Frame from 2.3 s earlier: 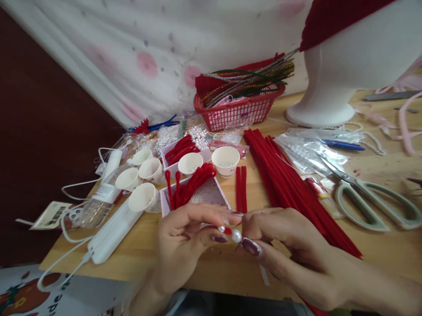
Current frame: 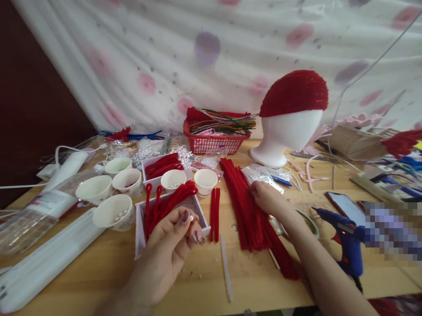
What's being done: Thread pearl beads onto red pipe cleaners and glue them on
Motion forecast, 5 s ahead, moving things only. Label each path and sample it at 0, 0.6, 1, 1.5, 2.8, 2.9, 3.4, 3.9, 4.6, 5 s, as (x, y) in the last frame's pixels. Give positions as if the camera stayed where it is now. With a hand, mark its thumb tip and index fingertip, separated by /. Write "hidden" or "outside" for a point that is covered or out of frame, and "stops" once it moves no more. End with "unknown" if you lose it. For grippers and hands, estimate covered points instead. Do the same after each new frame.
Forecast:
short red pipe cleaner with pearl beads: (193, 221) (192, 226) (189, 229) (198, 228) (205, 227) (205, 227) (206, 231) (203, 233) (213, 238) (212, 239)
long red pipe cleaner with pearl tip: (259, 223) (258, 224) (258, 213) stops
thin metal needle: hidden hidden (263, 175) (221, 225) (219, 231) (219, 230) (218, 233) (213, 234) (219, 238) (219, 239)
left hand: (195, 213)/(192, 224) (193, 225)/(189, 222) (187, 226)/(188, 224) (198, 226)/(198, 224) (209, 228)/(205, 225) (207, 228)/(203, 225) (206, 228)/(208, 228) (199, 232)/(209, 227) (213, 239)/(223, 233) (214, 238)/(223, 231)
right hand: (245, 194)/(246, 189) (251, 188)/(255, 190) (268, 177)/(266, 180) (238, 224)/(228, 226) (237, 233)/(228, 247) (237, 232)/(226, 246) (238, 233)/(228, 246) (227, 234)/(215, 236) stops

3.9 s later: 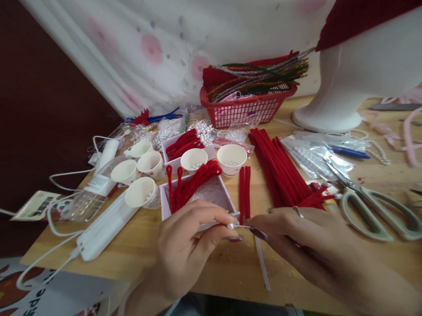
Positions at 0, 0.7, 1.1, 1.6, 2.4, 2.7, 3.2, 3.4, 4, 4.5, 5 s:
short red pipe cleaner with pearl beads: (230, 226) (244, 235) (243, 237) (242, 239) (243, 243) (244, 241) (244, 241) (244, 247) (244, 242) (244, 250) (250, 250)
thin metal needle: (243, 226) (252, 232) (252, 234) (251, 234) (252, 237) hidden hidden hidden hidden hidden hidden
left hand: (225, 223)/(237, 221) (244, 235)/(259, 231) (246, 237)/(260, 229) (249, 241)/(246, 235) (251, 242)/(247, 238) (252, 242)/(248, 238) (253, 243)/(250, 239) (254, 252)/(250, 244) (252, 242)/(248, 238) (254, 250)/(248, 245) (265, 255)/(251, 242)
right hand: (265, 230)/(247, 230) (267, 227)/(246, 235) (268, 227)/(246, 235) (265, 230)/(244, 236) (269, 232)/(250, 241) (268, 233)/(247, 239) (268, 232)/(249, 246) (266, 232)/(247, 244) (268, 236)/(257, 251) (267, 239)/(252, 257) (270, 241)/(262, 264)

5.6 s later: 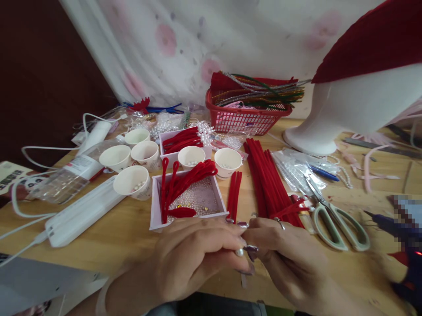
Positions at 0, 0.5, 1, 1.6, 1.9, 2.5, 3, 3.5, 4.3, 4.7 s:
short red pipe cleaner with pearl beads: (239, 252) (238, 252) (240, 246) (227, 224) (230, 229) (232, 232) (231, 231) (237, 238) (242, 244) (244, 243)
thin metal needle: hidden hidden hidden (241, 220) (242, 230) (240, 234) (239, 233) (241, 239) hidden hidden
left hand: (252, 258)/(239, 248) (253, 263)/(244, 250) (253, 248)/(245, 241) (227, 227)/(231, 222) (241, 233)/(237, 227) (240, 234)/(239, 230) (235, 234)/(235, 228) (248, 248)/(244, 239) (254, 244)/(255, 243) (254, 245)/(254, 241)
right hand: (259, 243)/(239, 253) (256, 241)/(238, 251) (258, 239)/(241, 248) (257, 232)/(248, 231) (257, 238)/(248, 241) (257, 238)/(246, 244) (255, 235)/(243, 243) (257, 238)/(244, 244) (259, 241)/(245, 246) (259, 242)/(247, 248)

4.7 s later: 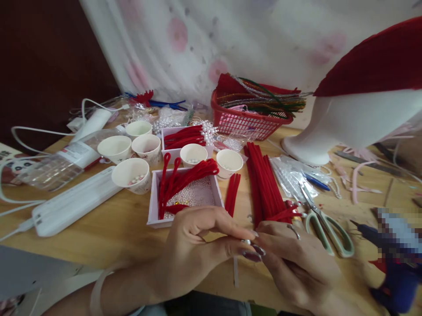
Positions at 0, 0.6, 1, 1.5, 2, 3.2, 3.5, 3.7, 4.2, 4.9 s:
short red pipe cleaner with pearl beads: (247, 242) (230, 218) (232, 226) (228, 229) (224, 220) (220, 207) (222, 209) (224, 208) (224, 208) (228, 217)
long red pipe cleaner with pearl tip: (282, 214) (282, 214) (282, 214) (320, 199) hidden (266, 217) (260, 224) stops
left hand: (256, 245)/(258, 241) (234, 219)/(231, 218) (233, 226)/(232, 222) (240, 237)/(224, 221) (228, 209)/(221, 207) (210, 195)/(211, 190) (219, 201)/(219, 195) (221, 202)/(218, 195) (225, 203)/(222, 198) (232, 220)/(227, 213)
right hand: (258, 242)/(248, 247) (271, 179)/(261, 184) (285, 200)/(289, 204) (303, 186)/(300, 178) (249, 206)/(247, 206) (235, 218)/(241, 223) (235, 224)/(244, 231) (236, 223)/(248, 231) (236, 219)/(244, 232) (244, 222)/(245, 236)

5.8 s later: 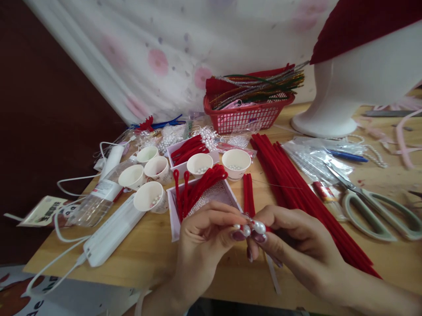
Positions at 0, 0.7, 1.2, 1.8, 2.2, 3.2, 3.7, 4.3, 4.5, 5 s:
short red pipe cleaner with pearl beads: (242, 229) (242, 229) (247, 234) (253, 235) (259, 243) (253, 243) (260, 248) (254, 242) (255, 251) (250, 195)
long red pipe cleaner with pearl tip: (268, 230) (269, 233) (274, 237) (276, 240) (282, 254) (285, 260) (293, 268) (295, 257) (295, 272) (283, 225)
left hand: (244, 230)/(242, 224) (243, 231)/(241, 226) (251, 240)/(250, 230) (252, 241)/(252, 234) (254, 244)/(258, 238) (261, 239)/(265, 239) (268, 244)/(268, 244) (254, 243)/(254, 243) (264, 255)/(259, 256) (231, 200)/(238, 184)
right hand: (252, 231)/(253, 255) (255, 239)/(251, 257) (254, 244)/(243, 231) (253, 244)/(257, 243) (260, 248)/(267, 268) (265, 249)/(236, 245) (270, 252)/(238, 236) (260, 248)/(269, 263) (262, 259)/(272, 272) (257, 195)/(257, 216)

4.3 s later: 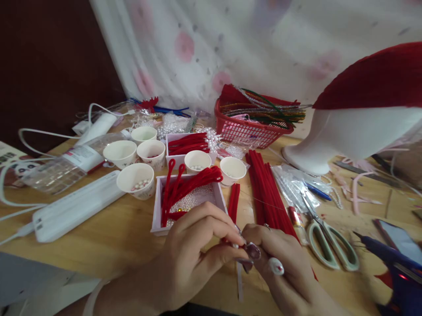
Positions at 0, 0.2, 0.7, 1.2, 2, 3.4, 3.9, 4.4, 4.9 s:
short red pipe cleaner with pearl beads: (243, 247) (243, 256) (245, 203) (256, 213) (250, 228) (246, 217) (245, 214) (245, 221) (240, 213)
long red pipe cleaner with pearl tip: (277, 268) (276, 281) (269, 237) (283, 245) (291, 263) (283, 247) (290, 263) (293, 273) (283, 263)
left hand: (245, 248)/(245, 248) (255, 260)/(247, 261) (228, 202)/(239, 189) (247, 201)/(255, 211) (243, 209)/(231, 230) (235, 205)/(244, 213) (234, 201)/(239, 211) (242, 215)/(244, 217) (226, 201)/(232, 202)
right hand: (245, 254)/(251, 269) (247, 264)/(253, 278) (253, 204)/(246, 224) (265, 219)/(255, 238) (273, 241)/(257, 253) (254, 228)/(246, 229) (254, 224)/(244, 237) (256, 225)/(241, 249) (254, 225)/(251, 231)

